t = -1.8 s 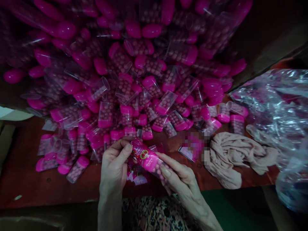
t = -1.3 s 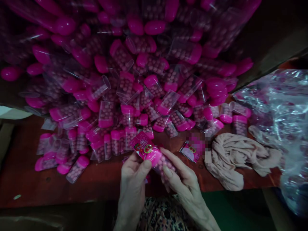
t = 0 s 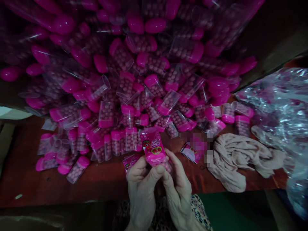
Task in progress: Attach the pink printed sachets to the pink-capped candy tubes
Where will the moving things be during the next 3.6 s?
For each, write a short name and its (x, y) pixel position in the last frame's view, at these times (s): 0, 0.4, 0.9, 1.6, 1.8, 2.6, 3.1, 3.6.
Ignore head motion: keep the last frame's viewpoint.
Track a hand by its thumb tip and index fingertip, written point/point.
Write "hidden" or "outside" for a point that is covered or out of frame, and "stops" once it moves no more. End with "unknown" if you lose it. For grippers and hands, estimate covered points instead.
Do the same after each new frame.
pink-capped candy tube: (160, 163) (161, 164) (157, 164) (156, 170) (157, 173) (157, 158) (155, 157) (156, 153)
left hand: (161, 164)/(161, 158) (155, 158)/(161, 159) (151, 158)/(156, 160) (145, 153)/(155, 152) (145, 161)/(160, 157) (158, 157)/(160, 156) (153, 153)/(156, 157) (161, 162)/(162, 169)
right hand: (163, 170)/(164, 151) (162, 169)/(155, 167) (160, 165)/(157, 177) (160, 166)/(156, 180) (163, 170)/(153, 172) (158, 164)/(155, 168) (157, 165)/(157, 165) (162, 164)/(164, 170)

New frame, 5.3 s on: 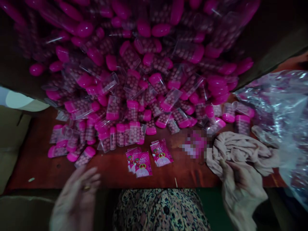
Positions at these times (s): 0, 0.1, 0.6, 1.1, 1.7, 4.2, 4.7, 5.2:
pink printed sachet: (142, 165) (142, 165) (142, 163) (141, 159) (146, 159) (134, 134) (133, 137) (130, 136)
pink-capped candy tube: (170, 99) (170, 99) (170, 99) (170, 99) (170, 99) (170, 99) (170, 99) (174, 111)
left hand: (99, 175)/(99, 166) (123, 169)/(121, 161) (129, 160)/(128, 155) (131, 158)/(132, 154) (141, 151)/(139, 149) (123, 126)/(121, 128) (121, 128)/(118, 130) (119, 131)/(116, 129)
right hand: (225, 163)/(225, 164) (226, 162)/(225, 164) (140, 166)/(141, 167) (147, 165)/(143, 162) (149, 161)/(153, 146) unknown

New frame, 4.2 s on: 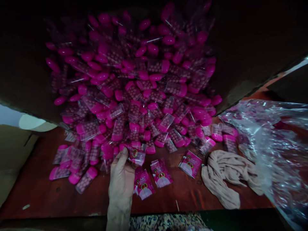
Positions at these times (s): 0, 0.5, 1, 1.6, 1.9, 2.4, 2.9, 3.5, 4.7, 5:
pink printed sachet: (137, 155) (136, 157) (133, 156) (135, 157) (138, 159) (143, 159) (144, 156) (146, 153) (144, 149) (146, 150)
pink-capped candy tube: (167, 123) (167, 123) (169, 133) (152, 169) (154, 175) (156, 174) (155, 173) (157, 171) (152, 167) (153, 165)
left hand: (127, 147)/(126, 149) (126, 150)/(123, 151) (123, 151)/(121, 150) (126, 149)/(125, 149) (131, 148)/(129, 151) (134, 149)/(139, 152) (147, 152)/(146, 152) (156, 158)/(153, 153) (144, 155)/(150, 159) (148, 157)/(154, 160)

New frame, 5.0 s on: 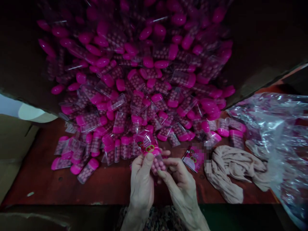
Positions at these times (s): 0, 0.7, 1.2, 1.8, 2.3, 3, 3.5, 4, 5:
pink printed sachet: (148, 144) (155, 148) (160, 152) hidden hidden hidden hidden hidden hidden
pink-capped candy tube: (156, 159) (158, 154) (161, 154) hidden hidden hidden hidden hidden hidden
pink printed sachet: (163, 166) (163, 166) (163, 166) (163, 166) (163, 166) (163, 166) (161, 161) (162, 163) (156, 158)
left hand: (151, 150)/(157, 154) (160, 153)/(163, 158) (162, 158)/(166, 165) unknown
right hand: (160, 169)/(160, 165) (164, 165)/(166, 159) (163, 167)/(174, 161) (224, 177)/(227, 167) (232, 195)/(231, 181) (179, 172)/(178, 168) (169, 167)/(165, 165) (171, 176)/(164, 172) (167, 155)/(162, 161)

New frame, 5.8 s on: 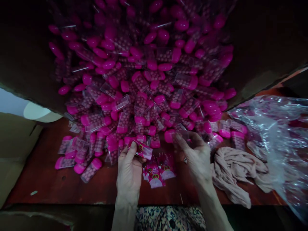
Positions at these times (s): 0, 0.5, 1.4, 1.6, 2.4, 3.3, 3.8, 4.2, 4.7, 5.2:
pink printed sachet: (143, 151) (148, 149) (151, 148) (149, 148) (152, 145) (150, 143) (148, 142) (144, 145) (146, 145) (141, 148)
pink-capped candy tube: (177, 136) (172, 157) (171, 154) (168, 154) (170, 156) (165, 154) (163, 156) (160, 158) (160, 160) (156, 163)
left hand: (136, 142)/(131, 146) (139, 141)/(138, 143) (148, 144)/(145, 145) (160, 150)/(155, 149) (160, 148)/(158, 150) (158, 147)/(159, 149) (158, 150)/(160, 153) (152, 149)/(153, 154) (159, 152)/(161, 155) (154, 152)/(154, 153)
right hand: (178, 137)/(180, 135) (172, 153)/(176, 153) (171, 153)/(175, 152) (168, 154)/(172, 153) (168, 156)/(173, 155) (163, 156)/(167, 156) (165, 162)/(161, 161) (160, 164)/(158, 164) (160, 165)/(156, 164) (155, 169)/(153, 168)

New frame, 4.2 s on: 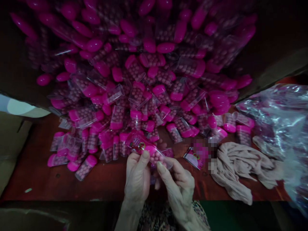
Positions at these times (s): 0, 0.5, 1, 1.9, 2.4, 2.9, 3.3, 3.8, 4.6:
pink printed sachet: (140, 144) (142, 144) (137, 147) (141, 149) (141, 148) (138, 148) (142, 149) (130, 153) (142, 154)
pink-capped candy tube: (158, 157) (157, 159) (153, 162) (156, 161) (156, 162) (151, 161) (156, 162) (145, 164) (151, 160)
left hand: (148, 148)/(150, 153) (156, 151)/(159, 153) (151, 151)/(151, 152) (156, 155)/(159, 155) (150, 153)/(155, 153) (143, 153)/(147, 155) (155, 159)/(160, 155) (134, 147)/(145, 150) (147, 156)/(156, 149)
right hand: (158, 164)/(155, 163) (158, 165)/(154, 164) (152, 169)/(150, 167) (157, 169)/(154, 167) (155, 168)/(149, 167) (154, 164)/(151, 174) (157, 169)/(153, 169) (147, 171)/(144, 174) (153, 167)/(152, 177)

